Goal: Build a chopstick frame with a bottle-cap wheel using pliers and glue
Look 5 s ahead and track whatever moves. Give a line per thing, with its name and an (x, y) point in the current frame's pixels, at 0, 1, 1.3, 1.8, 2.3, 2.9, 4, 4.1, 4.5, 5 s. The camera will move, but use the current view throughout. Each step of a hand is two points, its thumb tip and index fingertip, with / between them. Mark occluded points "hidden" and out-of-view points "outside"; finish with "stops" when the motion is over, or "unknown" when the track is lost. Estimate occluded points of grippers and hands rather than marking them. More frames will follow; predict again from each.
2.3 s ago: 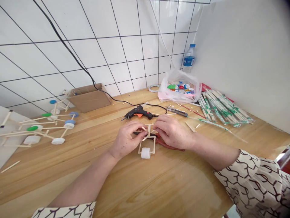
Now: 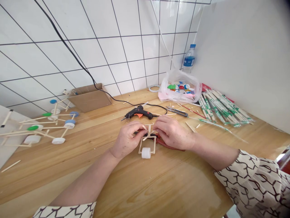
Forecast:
short cut chopstick piece: (153, 132) (153, 132) (153, 132) (153, 132) (153, 132) (153, 132) (165, 125) (164, 127) hidden hidden
right hand: (156, 130)/(154, 134) (156, 130)/(154, 133) (156, 130)/(153, 133) (156, 130)/(153, 134) (156, 130)/(154, 134) (157, 131)/(154, 133) (170, 123)/(166, 126) (171, 123)/(168, 127) (164, 126)/(161, 126) (144, 127)/(142, 129)

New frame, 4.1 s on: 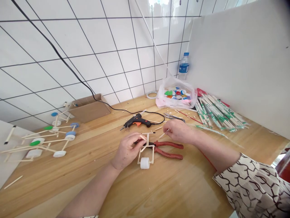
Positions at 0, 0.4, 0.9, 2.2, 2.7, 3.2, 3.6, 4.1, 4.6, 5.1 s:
short cut chopstick piece: (143, 137) (142, 137) hidden hidden hidden hidden hidden hidden hidden (135, 151)
left hand: (146, 139)/(148, 143) (146, 139)/(147, 143) (145, 140)/(147, 142) (144, 141)/(148, 142) (143, 141)/(148, 141) (144, 141)/(148, 141) (144, 141)/(147, 140) (142, 136)/(144, 137) (141, 140)/(143, 139) (133, 153)/(137, 152)
right hand: (168, 131)/(165, 135) (161, 135)/(158, 134) (142, 138)/(140, 140) (142, 136)/(142, 140) (141, 137)/(142, 140) (141, 136)/(141, 140) (141, 136)/(141, 140) (141, 138)/(142, 141) stops

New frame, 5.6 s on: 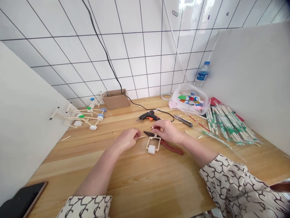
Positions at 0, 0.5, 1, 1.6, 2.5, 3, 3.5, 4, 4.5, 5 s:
left hand: (137, 138)/(140, 139) (153, 127)/(154, 127) (152, 129)/(153, 129) stops

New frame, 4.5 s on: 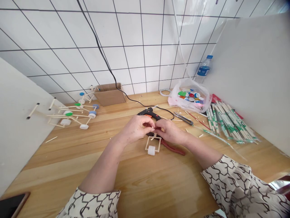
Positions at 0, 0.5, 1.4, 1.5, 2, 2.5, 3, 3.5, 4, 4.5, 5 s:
left hand: (153, 128)/(154, 130) (153, 129)/(154, 130) (154, 129)/(155, 131) (154, 129)/(155, 131) (154, 129)/(155, 130) (154, 129)/(154, 131) (154, 129)/(154, 131) (154, 130)/(155, 131) (152, 131)/(155, 130) (147, 125)/(147, 125) (148, 124)/(147, 127)
right hand: (153, 130)/(155, 133) (153, 131)/(155, 133) (152, 131)/(155, 134) (152, 131)/(155, 134) (152, 131)/(155, 134) (153, 131)/(155, 134) (152, 131)/(155, 134) (152, 131)/(156, 134) (154, 132)/(157, 133) (165, 122)/(162, 123) (187, 120)/(184, 121)

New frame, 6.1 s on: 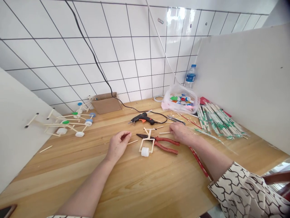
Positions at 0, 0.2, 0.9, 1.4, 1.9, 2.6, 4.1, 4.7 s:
short cut chopstick piece: (165, 133) (165, 126) (149, 134) (137, 130) (141, 130) (143, 130) (172, 118) (173, 127)
left hand: (132, 134)/(132, 136) (131, 134)/(131, 136) (146, 136)/(147, 138) (142, 129)/(139, 131) (145, 130)/(142, 131) (148, 130)/(144, 132) (143, 131)/(141, 129) (134, 139)/(132, 139)
right hand: (172, 132)/(171, 134) (172, 128)/(170, 129) (154, 142)/(156, 140) (154, 140)/(157, 142) (152, 147)/(155, 147) (153, 150)/(154, 150) (168, 126)/(169, 131) (177, 133)/(177, 136)

